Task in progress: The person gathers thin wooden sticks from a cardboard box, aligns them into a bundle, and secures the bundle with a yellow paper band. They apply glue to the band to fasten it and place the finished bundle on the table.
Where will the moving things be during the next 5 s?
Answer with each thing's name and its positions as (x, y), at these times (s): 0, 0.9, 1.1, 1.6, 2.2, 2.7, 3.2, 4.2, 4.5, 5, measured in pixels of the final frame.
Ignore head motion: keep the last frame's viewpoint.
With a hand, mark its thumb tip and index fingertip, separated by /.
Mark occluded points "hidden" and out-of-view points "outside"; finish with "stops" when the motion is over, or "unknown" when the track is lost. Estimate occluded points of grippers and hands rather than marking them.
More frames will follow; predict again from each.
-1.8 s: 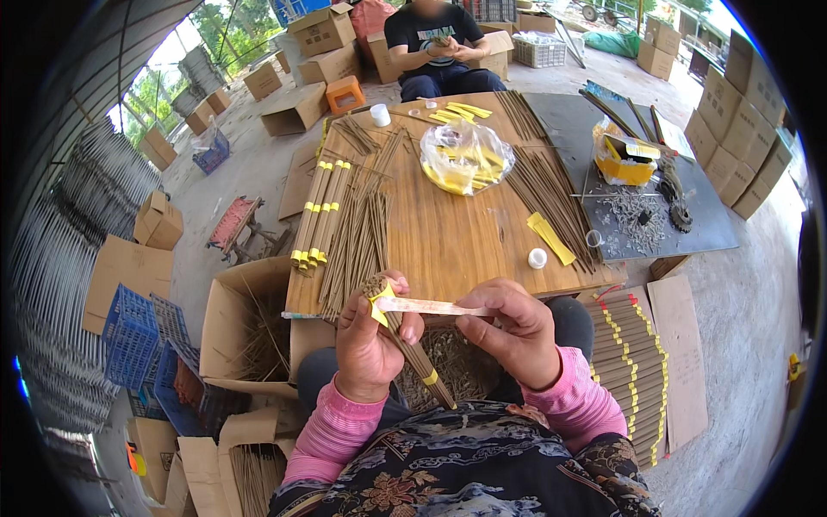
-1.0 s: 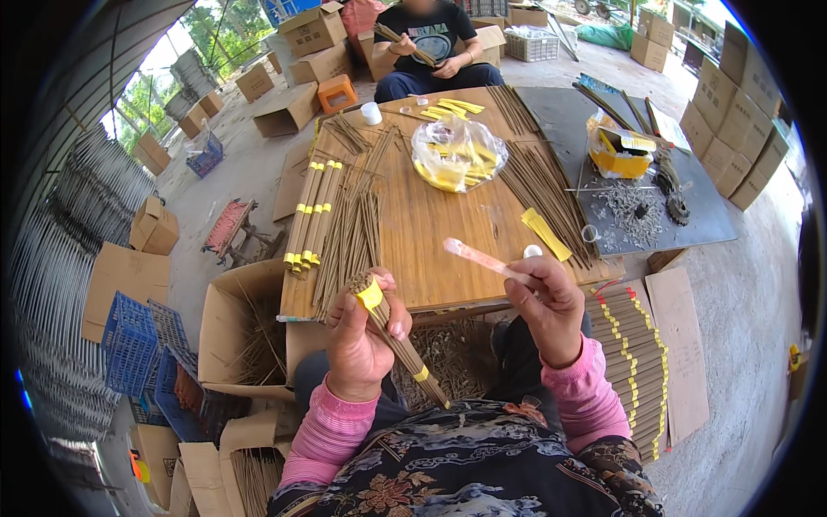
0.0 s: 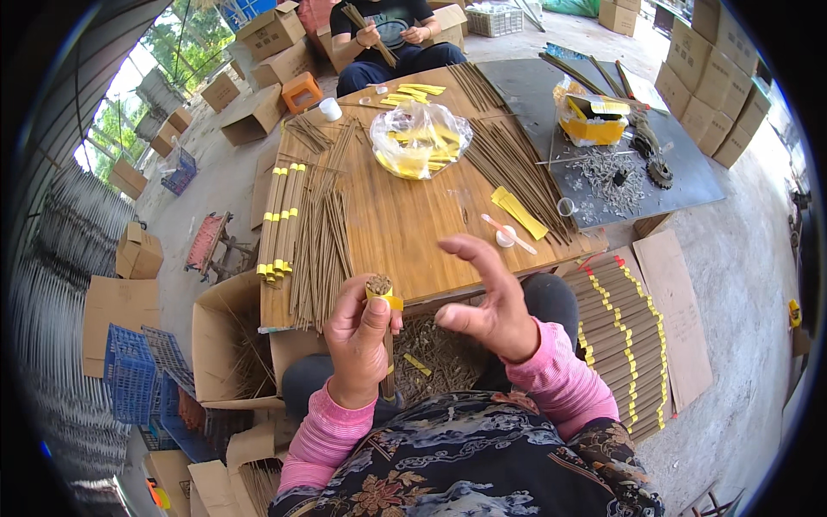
stick bundle with yellow paper bands: (385, 346) (386, 406) (384, 400) (382, 393) (345, 354) (361, 313) (662, 310) hidden hidden hidden
left hand: (380, 304)/(388, 286) (355, 364)/(402, 346) (345, 364)/(395, 338) (353, 348)/(394, 321) (280, 296)/(325, 264) (271, 228)/(318, 197) (360, 278)/(358, 285) (254, 348)/(260, 357) (235, 452)/(234, 451) (318, 505)/(308, 501)
right hand: (435, 313)/(452, 247) (394, 385)/(361, 341) (399, 372)/(360, 325) (390, 364)/(359, 322) (392, 324)/(367, 269) (383, 354)/(370, 351) (665, 314)/(655, 307) (625, 343)/(627, 345) (626, 263)/(623, 260) (508, 216)/(502, 207)

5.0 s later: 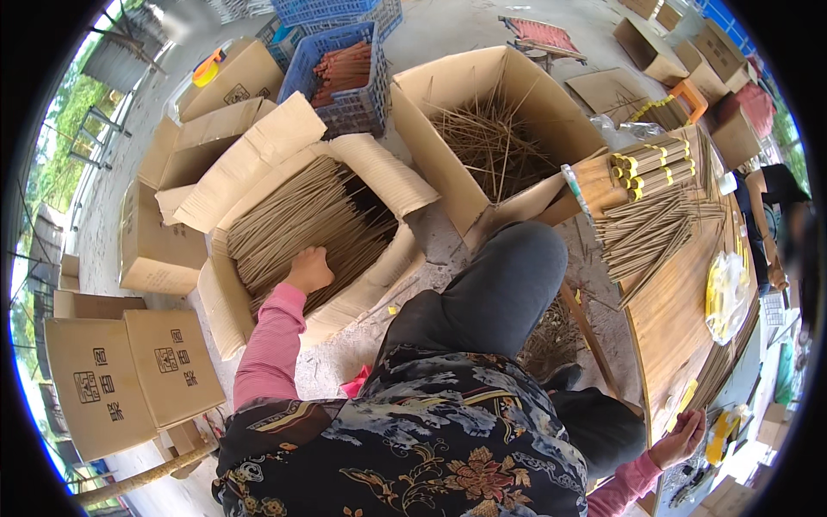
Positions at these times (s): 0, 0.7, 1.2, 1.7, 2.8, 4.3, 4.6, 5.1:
bunch of unbanded thin wooden sticks: hidden (338, 261) (323, 241) (278, 244) (768, 246) (739, 321) (733, 315) (727, 301)
left hand: (326, 272)/(321, 255) (325, 284)/(324, 268) (318, 270)/(316, 254) (289, 245)/(290, 231) (772, 271)/(770, 258) (762, 351)/(776, 323) (752, 349)/(765, 322) (764, 338)/(771, 317)
right hand: (699, 418)/(702, 409) (699, 402)/(701, 392) (695, 402)/(698, 392) (689, 401)/(693, 392) (679, 382)/(687, 368) (703, 315)/(714, 311) (695, 313)/(705, 308) (670, 306)/(677, 302)

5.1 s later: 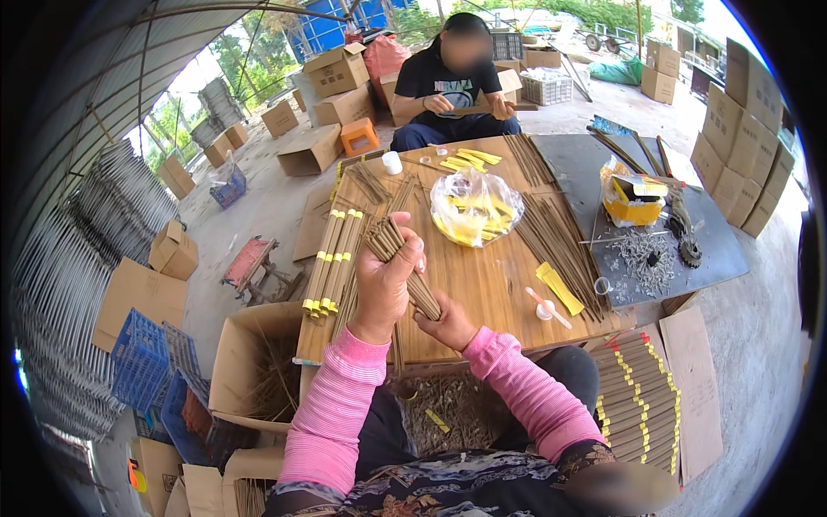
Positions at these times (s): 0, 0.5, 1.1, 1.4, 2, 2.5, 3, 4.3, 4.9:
bunch of unbanded thin wooden sticks: (404, 269) (338, 292) (278, 362) (271, 375) (375, 343) (392, 343) (384, 357) (368, 353) (379, 347)
left hand: (417, 243)/(406, 221) (269, 219)/(270, 212) (164, 294)/(171, 280) (175, 298)/(184, 283) (266, 294)/(266, 263) (318, 306)/(311, 282) (305, 298)/(302, 299) (354, 349)/(312, 310) (368, 350)/(359, 333)
right hand: (416, 320)/(419, 308) (427, 373)/(428, 369) (403, 389)/(407, 390) (300, 332)/(292, 336) (426, 433)/(433, 423) (439, 430)/(445, 421) (445, 436)/(446, 425) (410, 427)/(419, 423) (416, 425)/(424, 423)

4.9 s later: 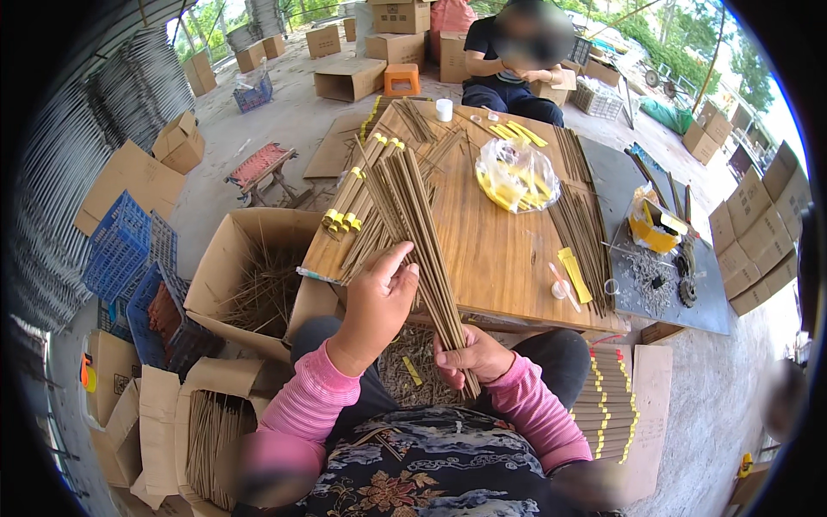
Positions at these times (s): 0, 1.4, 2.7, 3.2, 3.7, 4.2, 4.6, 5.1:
bunch of unbanded thin wooden sticks: (426, 269) (425, 258) (470, 208) (438, 254) (414, 265) (393, 274) (377, 273) (339, 254)
left hand: (415, 269)/(410, 249) (306, 198)/(305, 174) (505, 187)/(500, 177) (438, 194)/(455, 194) (413, 207)/(421, 207) (385, 224)/(388, 243) (366, 221)/(365, 242) (318, 213)/(323, 223)
right hand: (439, 360)/(445, 361) (431, 352)/(436, 349) (458, 261)/(462, 255) (446, 327)/(450, 338) (425, 348)/(427, 346) (408, 348)/(414, 351) (397, 349)/(408, 350) (433, 264)/(442, 271)

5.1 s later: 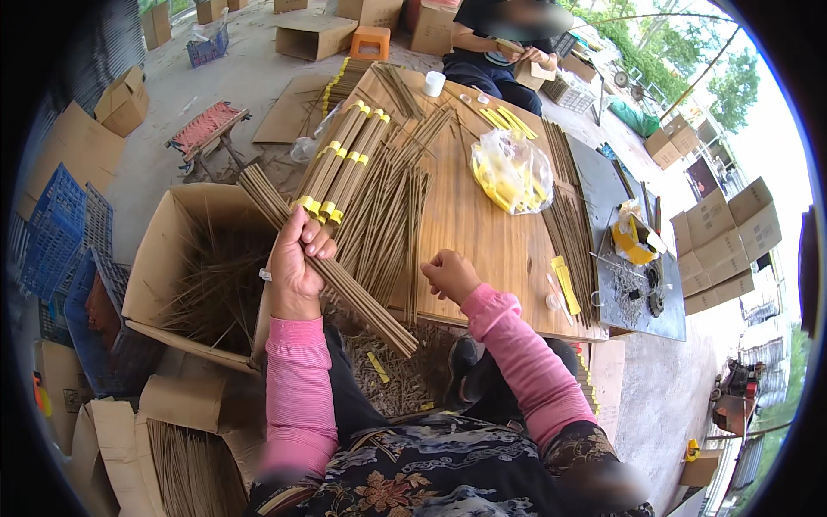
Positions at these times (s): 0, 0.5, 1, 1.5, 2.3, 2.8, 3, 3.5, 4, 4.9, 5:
bunch of unbanded thin wooden sticks: (323, 262) (339, 266) (355, 270) (363, 272) (383, 284) (431, 202) (469, 206) (463, 214) (478, 257) (461, 315) (468, 317)
left hand: (294, 205)/(301, 220) (320, 207)/(324, 221) (342, 212)/(362, 221) (355, 219)/(357, 227) (375, 226)/(393, 236) (466, 213)/(456, 209) (520, 227)/(512, 207) (524, 220)/(516, 212) (509, 195)/(501, 196) (473, 237)/(460, 246) (477, 237)/(463, 250)
right hand: (425, 268)/(432, 275) (416, 251)/(425, 265) (406, 252)/(416, 259) (411, 256)/(427, 264) (415, 289)/(421, 294) (439, 296)/(451, 247) (447, 269)/(462, 229) (438, 266)/(448, 248) (456, 343)/(452, 338) (456, 390)/(455, 385) (463, 399)/(460, 395)

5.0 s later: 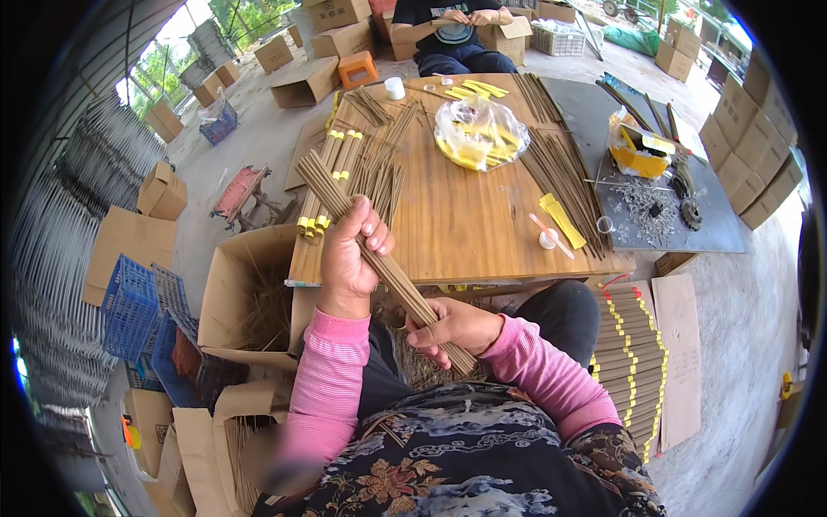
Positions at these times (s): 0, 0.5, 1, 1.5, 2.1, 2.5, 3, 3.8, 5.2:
bunch of unbanded thin wooden sticks: (385, 264) (385, 266) (387, 266) (388, 282) (367, 270) (380, 270) (384, 274) (382, 269) (387, 277)
left hand: (359, 200)/(360, 213) (358, 202)/(361, 216) (368, 204)/(367, 214) (335, 198)/(352, 199) (340, 197)/(338, 210) (361, 202)/(365, 210) (354, 200)/(355, 210) (368, 210)/(370, 218) (365, 215)/(380, 225)
right hand: (413, 341)/(418, 340) (408, 330)/(417, 325) (402, 328)/(410, 322) (403, 348)/(418, 352) (416, 357)/(419, 342) (394, 333)/(405, 334) (390, 324)/(399, 320) (394, 321)/(404, 321) (395, 337)/(400, 339)

